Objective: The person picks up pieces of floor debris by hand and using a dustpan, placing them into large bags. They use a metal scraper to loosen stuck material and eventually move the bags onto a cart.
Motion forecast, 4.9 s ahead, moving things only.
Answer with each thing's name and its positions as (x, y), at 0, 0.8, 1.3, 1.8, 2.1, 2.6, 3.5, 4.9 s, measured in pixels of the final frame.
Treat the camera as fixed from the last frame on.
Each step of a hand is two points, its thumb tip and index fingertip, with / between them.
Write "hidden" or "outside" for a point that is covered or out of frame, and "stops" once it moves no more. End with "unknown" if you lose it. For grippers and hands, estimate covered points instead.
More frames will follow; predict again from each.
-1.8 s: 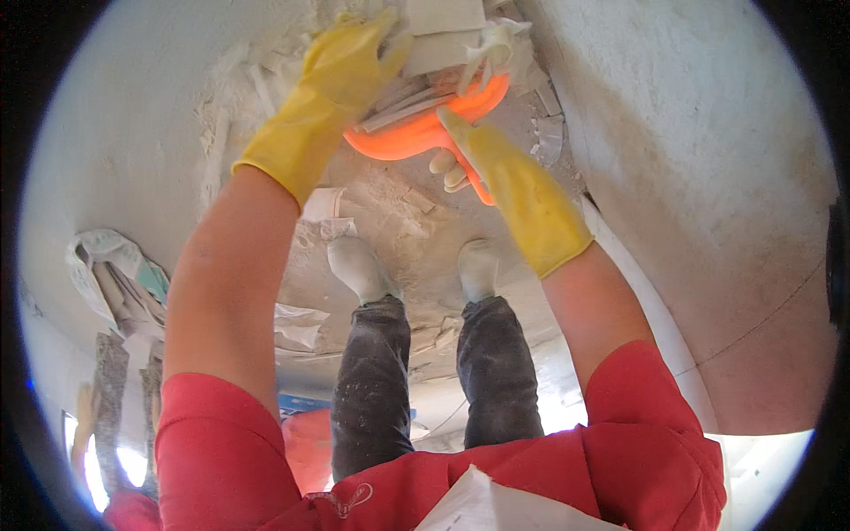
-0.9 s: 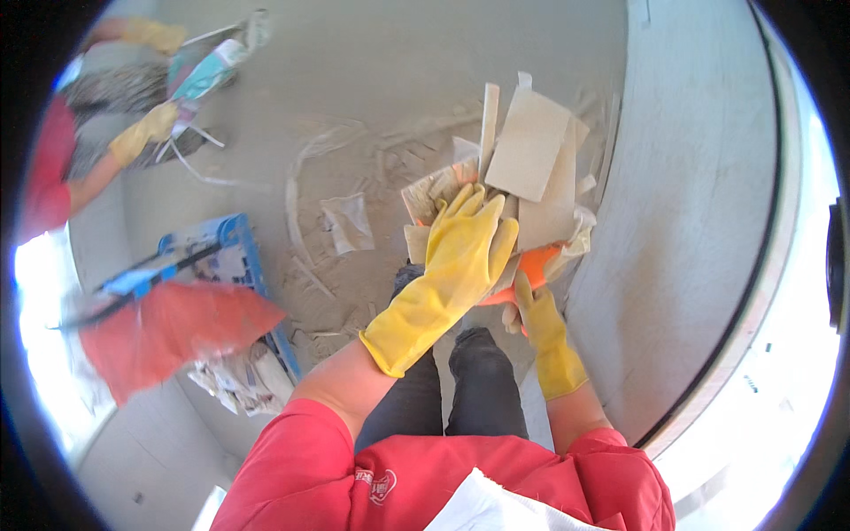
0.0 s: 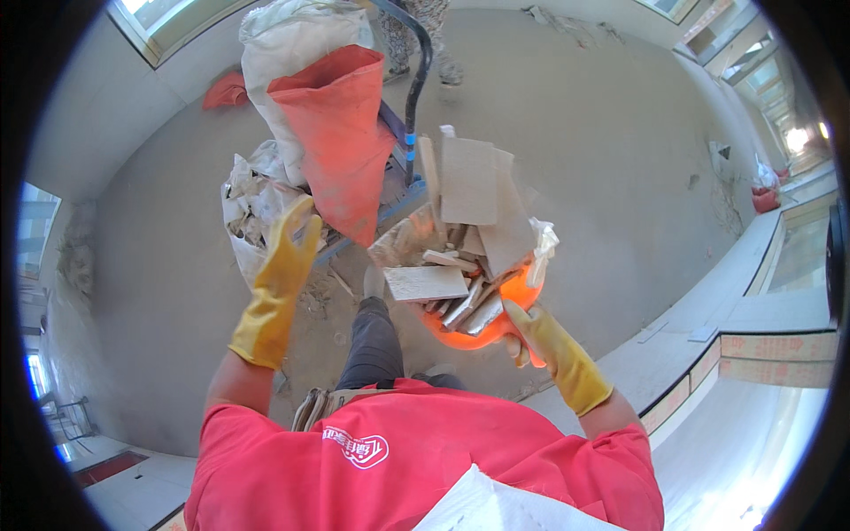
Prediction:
orange plastic dustpan: (471, 285) (400, 137) (394, 121) (389, 103) (369, 107) (351, 89) (392, 52) (394, 320)
red woven sack: (339, 133) (342, 103) (351, 104) (345, 137) (342, 145) (345, 134) (354, 119) (345, 182)
bunch of broken tile pieces: (458, 228) (386, 117) (379, 119) (374, 117) (366, 117) (355, 104) (349, 73) hidden
left hand: (317, 224)/(307, 200) (350, 133)/(352, 133) (346, 153)/(348, 140) (346, 167)/(342, 171) (344, 176)/(344, 181) (341, 167)/(339, 172) (333, 105)/(342, 94) (380, 348)/(393, 358)
right hand: (509, 302)/(502, 333) (433, 126)/(445, 155) (421, 106)/(442, 129) (411, 86)/(430, 94) (389, 93)/(407, 96) (376, 59)/(390, 62) outside (404, 352)/(404, 357)

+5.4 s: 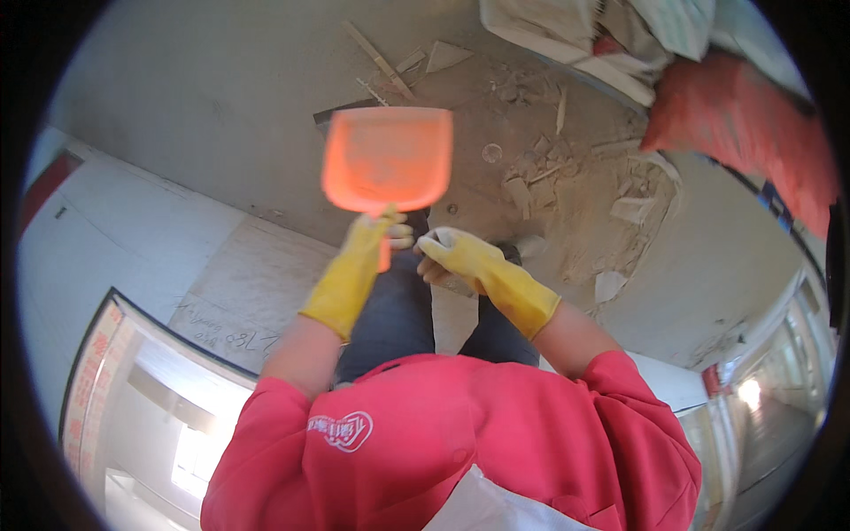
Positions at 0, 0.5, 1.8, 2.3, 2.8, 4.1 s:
orange plastic dustpan: (388, 157) (320, 216) (416, 63) (441, 81) (452, 77) (472, 72)
wide metal scraper: (332, 117) (352, 119) (577, 79) (503, 63) (601, 182) (570, 205)
long wooden strip: (379, 60) (379, 60) (459, 55) (474, 68) (466, 53) (490, 53)
left hand: (390, 210)/(388, 216) (316, 252)/(313, 254) (384, 70)/(367, 68) (415, 87)/(399, 86) (428, 79)/(408, 71) (441, 56)/(443, 52)
right hand: (424, 241)/(425, 251) (375, 161)/(366, 148) (575, 99)/(578, 98) (505, 85)/(503, 87) (572, 195)/(581, 194) (536, 215)/(546, 212)

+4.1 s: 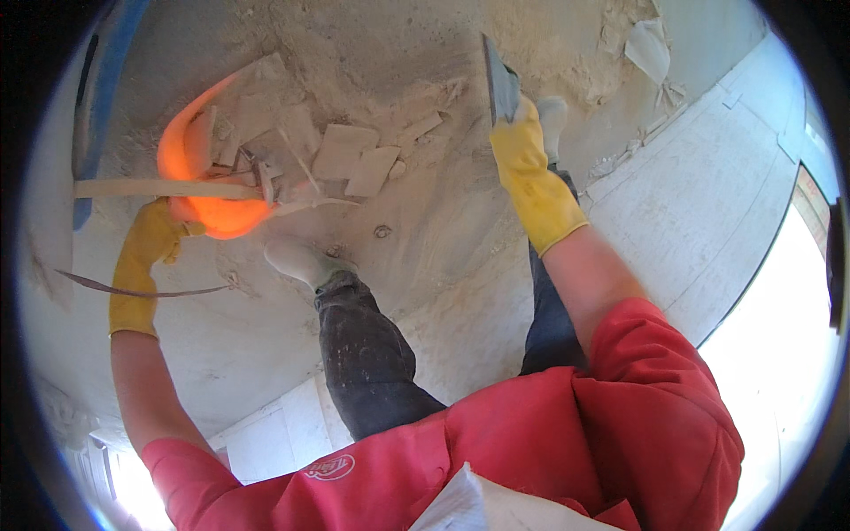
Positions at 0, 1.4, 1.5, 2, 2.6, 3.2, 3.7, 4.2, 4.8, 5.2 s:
orange plastic dustpan: (226, 159) (320, 178) (341, 161) (665, 99) hidden hidden hidden hidden hidden hidden
wide metal scraper: (501, 82) (379, 85) (428, 49) hidden hidden hidden hidden hidden hidden hidden
long wooden strip: (170, 190) (297, 235) (280, 253) (454, 366) hidden hidden hidden hidden hidden hidden
heap of dusty plaster rubble: (305, 146) (379, 85) (410, 59) outside hidden hidden hidden hidden hidden hidden
left hand: (191, 222)/(190, 211) (332, 272)/(325, 271) (358, 272)/(350, 271) (608, 352)/(599, 347) unknown
right hand: (493, 126)/(500, 100) (449, 184)/(446, 111) (516, 179)/(521, 74) unknown

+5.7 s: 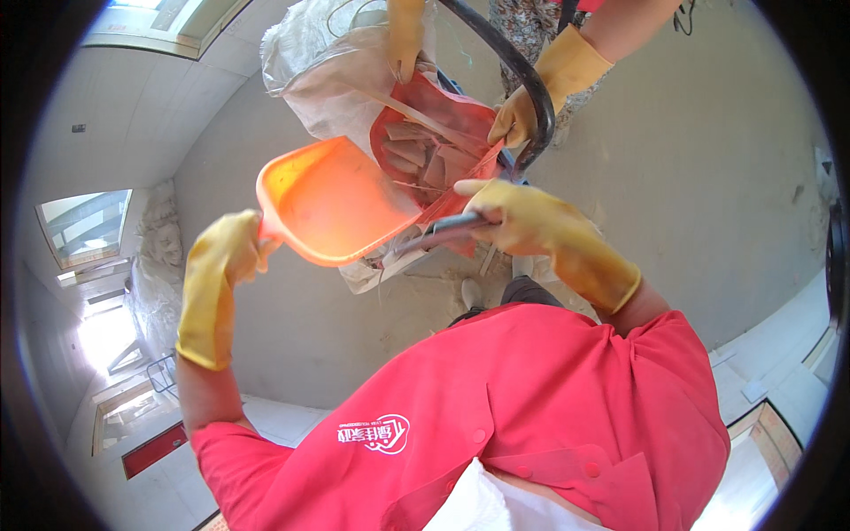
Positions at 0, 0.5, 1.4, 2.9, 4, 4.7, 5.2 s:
orange plastic dustpan: (335, 202) (396, 253) (378, 283) (373, 237) (554, 336) (535, 289) (509, 320)
wide metal scraper: (445, 231) (396, 260) (383, 273) (387, 242) (555, 331) (607, 371) (628, 372)
long wooden strip: (418, 117) (418, 117) (469, 136) (455, 77) hidden hidden hidden
left hand: (266, 246)/(262, 245) (380, 321)/(381, 325) (381, 345)/(381, 346) (349, 283)/(343, 286) (505, 336)/(500, 328) (505, 308)/(495, 301) (492, 338)/(482, 333)
right hand: (474, 226)/(468, 223) (396, 263)/(393, 258) (445, 111)/(456, 104) (446, 175)/(453, 169) (555, 348)/(562, 341) (605, 375)/(601, 377) (620, 371)/(618, 372)

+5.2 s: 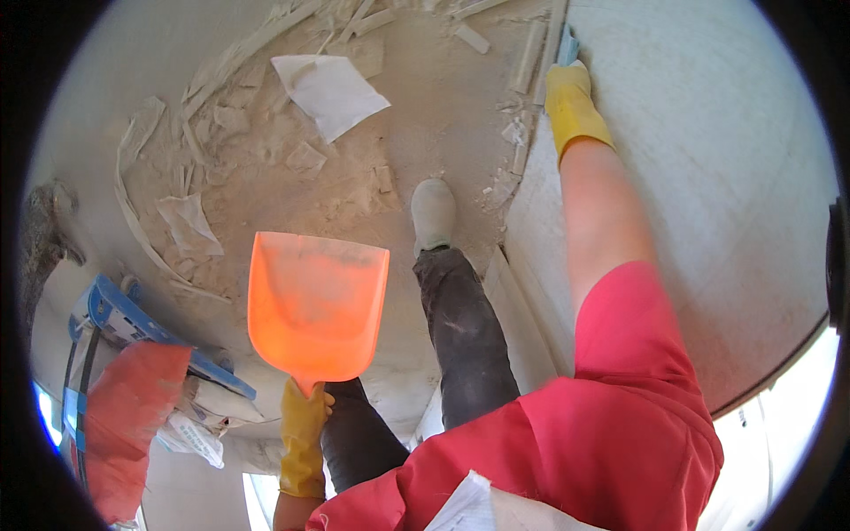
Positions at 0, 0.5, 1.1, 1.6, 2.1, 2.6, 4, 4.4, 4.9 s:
orange plastic dustpan: (316, 305) (270, 267) (129, 149) (178, 140) (209, 155) (228, 227) (276, 260) (324, 483) outside
wide metal scraper: (567, 48) (440, 83) (497, 34) (383, 21) (230, 98) (251, 158) (276, 230) outside hidden
white paper sheet: (332, 93) (336, 97) (361, 80) (337, 105) (267, 184) (283, 231) (331, 256) (387, 447) outside
bunch of narrow tile offcuts: (491, 33) (396, 27) (417, 28) (323, 41) (229, 106) (217, 166) (265, 167) (237, 378) outside
left hand: (321, 375)/(314, 377) (263, 348)/(257, 346) (73, 210)/(70, 191) (120, 192)/(119, 173) (190, 213)/(186, 196) (225, 266)/(223, 259) (280, 303)/(277, 295) (354, 491)/(356, 489) outside
right hand: (554, 62)/(555, 64) (448, 105)/(458, 93) (501, 30)/(504, 31) (363, 25)/(375, 23) (236, 127)/(260, 109) (273, 184)/(302, 143) (296, 265)/(307, 252) outside outside

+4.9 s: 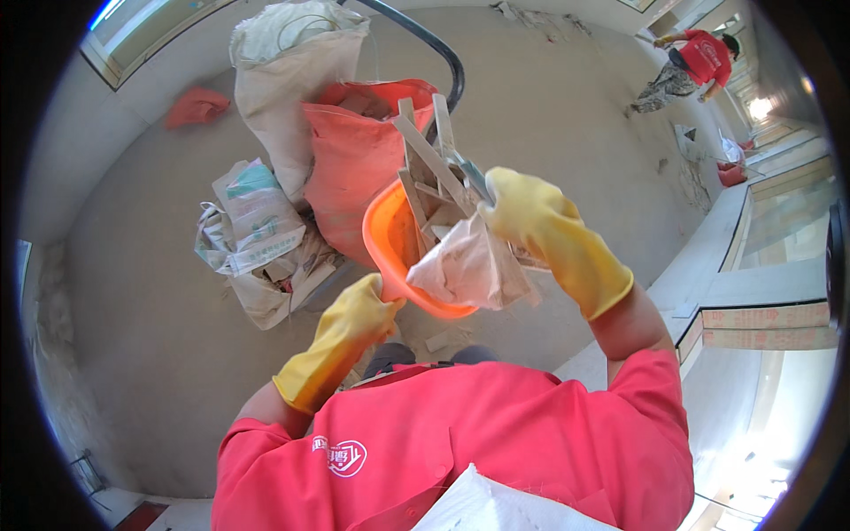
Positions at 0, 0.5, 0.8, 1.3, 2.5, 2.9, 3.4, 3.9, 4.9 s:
orange plastic dustpan: (422, 242) (302, 120) (286, 16) outside outside outside outside (180, 89) (196, 331)
wide metal scraper: (470, 177) (340, 21) outside hidden outside outside outside (175, 55) (199, 319)
white paper sheet: (471, 268) (368, 115) (337, 10) outside hidden hidden hidden hidden hidden
bunch of narrow tile offcuts: (432, 166) (340, 65) (306, 18) (276, 25) (288, 50) (288, 50) (288, 50) (288, 50) hidden
left hand: (408, 299)/(394, 301) (289, 175)/(292, 178) (283, 49)/(278, 61) outside/(276, 6) outside outside outside (133, 162)/(132, 130) (189, 415)/(169, 398)
right hand: (487, 208)/(500, 200) (365, 40)/(372, 32) outside outside outside outside outside (206, 31)/(186, 33) (434, 84)/(465, 60)

